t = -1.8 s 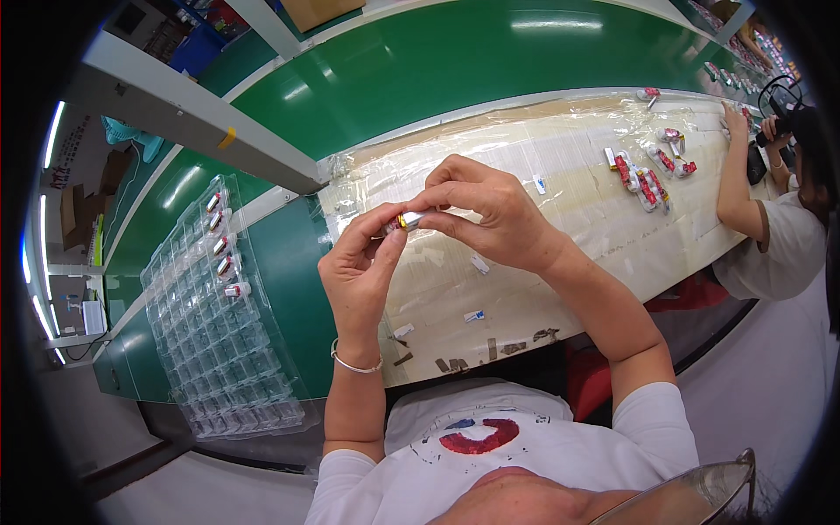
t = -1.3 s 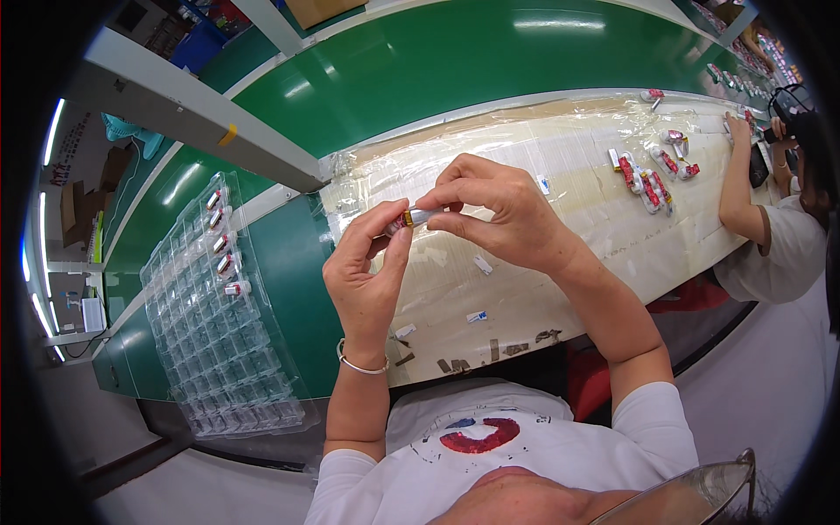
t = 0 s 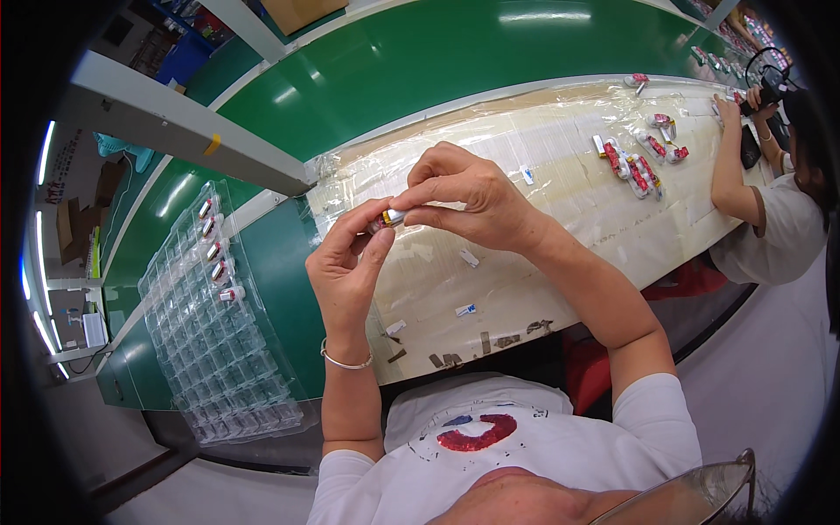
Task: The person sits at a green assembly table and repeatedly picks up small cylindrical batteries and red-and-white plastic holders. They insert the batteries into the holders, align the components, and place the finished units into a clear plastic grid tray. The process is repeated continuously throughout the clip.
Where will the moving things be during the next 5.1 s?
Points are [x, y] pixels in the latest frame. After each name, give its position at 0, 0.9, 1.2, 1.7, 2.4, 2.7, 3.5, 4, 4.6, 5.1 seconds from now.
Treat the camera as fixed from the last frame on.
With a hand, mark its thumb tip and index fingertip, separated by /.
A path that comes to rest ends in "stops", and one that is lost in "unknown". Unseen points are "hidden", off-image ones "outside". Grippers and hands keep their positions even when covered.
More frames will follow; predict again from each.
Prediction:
left hand: [389, 231]/[382, 203] [370, 241]/[366, 217] [362, 234]/[357, 209] [371, 234]/[358, 208] [376, 229]/[369, 210] [369, 223]/[366, 205] [389, 228]/[363, 200] [388, 223]/[371, 197] stops
right hand: [410, 225]/[394, 207] [398, 239]/[399, 209] [393, 238]/[389, 205] [398, 228]/[389, 201] [393, 235]/[392, 208] [396, 225]/[390, 199] [408, 223]/[393, 200] [417, 217]/[404, 203] stops

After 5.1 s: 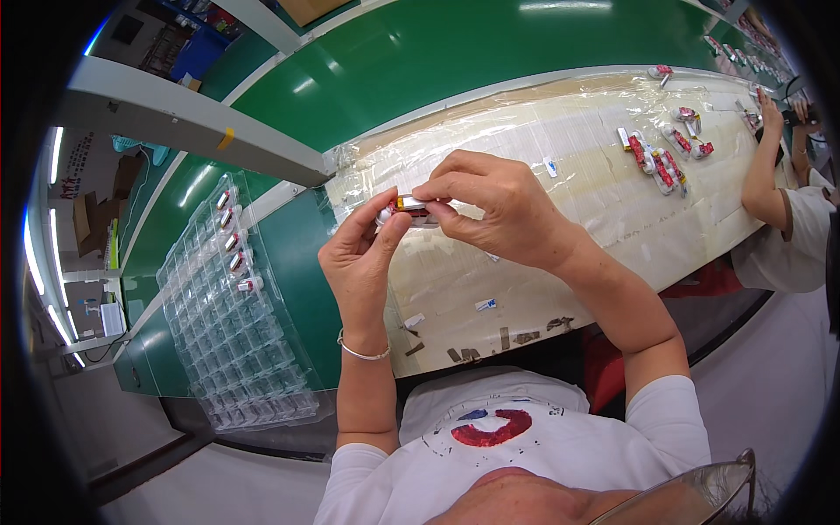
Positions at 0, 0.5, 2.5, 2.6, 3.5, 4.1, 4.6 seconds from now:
red-and-white holder with silver battery: [409, 210] [408, 209] [408, 215] [409, 215] [403, 206] [330, 269] [252, 308]
left hand: [404, 215]/[388, 188] [401, 218]/[387, 189] [400, 235]/[385, 215] [403, 237]/[386, 214] [416, 226]/[380, 193] [340, 275]/[322, 260] [255, 312]/[248, 303]
right hand: [436, 208]/[421, 196] [429, 208]/[421, 199] [421, 229]/[409, 200] [421, 229]/[409, 201] [424, 212]/[409, 178] [424, 214]/[402, 172] [631, 124]/[628, 98]

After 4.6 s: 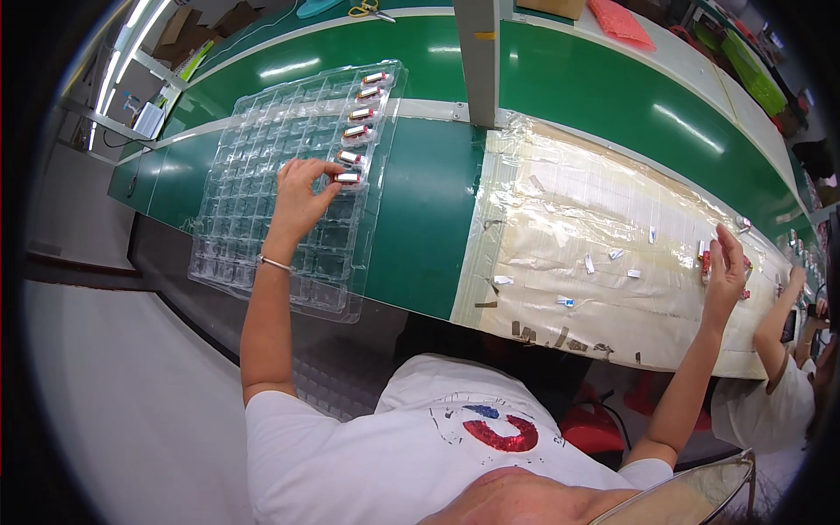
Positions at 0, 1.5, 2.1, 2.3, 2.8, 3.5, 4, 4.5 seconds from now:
red-and-white holder with silver battery: hidden [556, 183] [556, 219] [555, 229] [549, 225] [544, 224] [544, 224] [549, 219]
left hand: [337, 185]/[337, 172] [542, 183]/[541, 160] [550, 199]/[555, 182] [551, 208]/[561, 205] [548, 207]/[552, 205] [542, 204]/[543, 206] [543, 203]/[544, 205] [545, 201]/[548, 196]
right hand: [713, 243]/[720, 226] [562, 204]/[560, 174] [577, 211]/[581, 197] [578, 216]/[580, 207] [572, 216]/[575, 211] [563, 216]/[568, 214] [572, 209]/[575, 208] [582, 199]/[565, 199]

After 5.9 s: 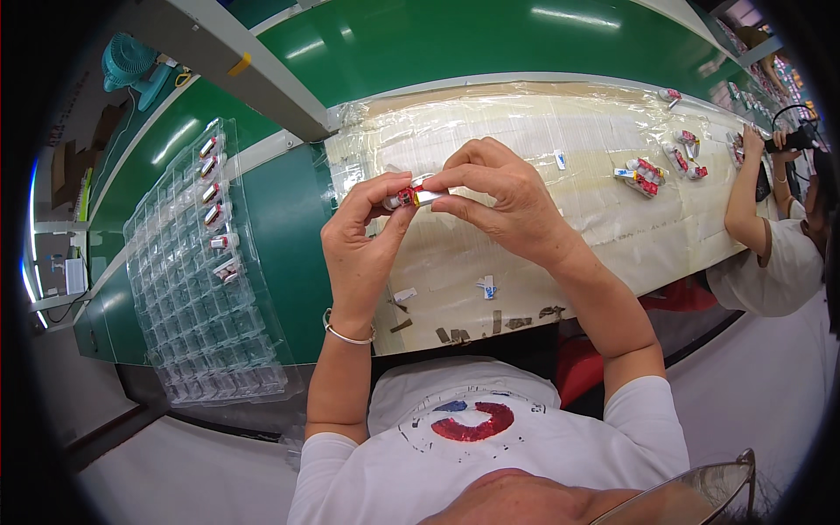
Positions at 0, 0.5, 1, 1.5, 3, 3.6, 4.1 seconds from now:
left hand: [413, 206]/[407, 181] [413, 206]/[404, 182] [414, 207]/[407, 181] [417, 218]/[410, 192] [409, 212]/[398, 184] [394, 215]/[384, 187] [391, 214]/[383, 185]
right hand: [438, 207]/[434, 190] [440, 203]/[437, 185] [436, 209]/[429, 191] [438, 213]/[427, 192] [427, 214]/[420, 184] [424, 220]/[423, 184] [421, 220]/[420, 183]

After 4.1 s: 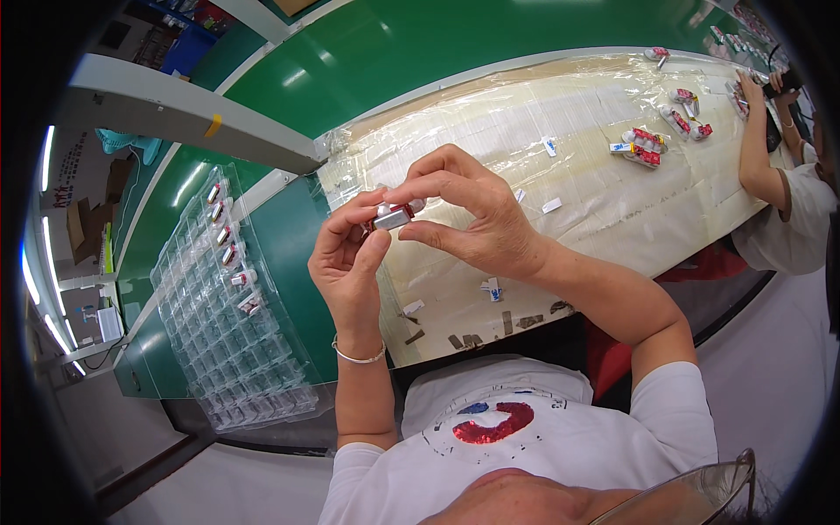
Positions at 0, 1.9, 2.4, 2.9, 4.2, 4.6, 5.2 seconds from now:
red-and-white holder with silver battery: [394, 214] [386, 205] [386, 206] [388, 209] [393, 181] [567, 48] [728, 91]
left hand: [382, 234]/[368, 209] [393, 222]/[363, 186] [394, 220]/[368, 192] [387, 223]/[368, 199] [395, 192]/[358, 159] [489, 150]/[466, 112] [477, 152]/[476, 132]
right hand: [406, 238]/[396, 204] [409, 210]/[395, 190] [408, 209]/[394, 191] [405, 214]/[394, 194] [412, 184]/[404, 164] [591, 51]/[576, 49] [725, 92]/[730, 93]

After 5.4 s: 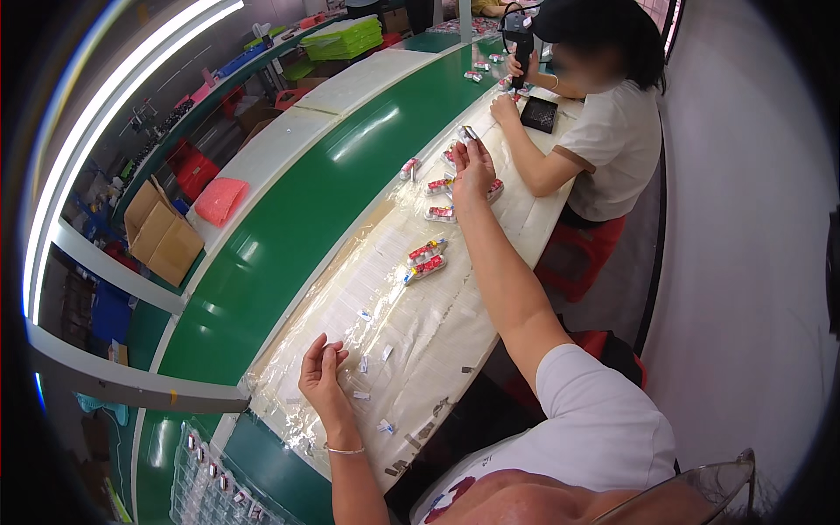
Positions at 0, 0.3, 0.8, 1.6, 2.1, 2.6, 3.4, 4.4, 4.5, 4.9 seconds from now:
red-and-white holder with silver battery: [469, 136] [477, 136] [469, 136] [467, 138] [460, 139] [452, 138] [369, 170] [314, 340] stops
right hand: [470, 141]/[473, 136] [479, 139]/[480, 136] [473, 141]/[476, 136] [472, 143]/[474, 138] [464, 145]/[467, 138] [455, 149]/[462, 137] [388, 178]/[380, 159] [328, 337]/[310, 329] stops

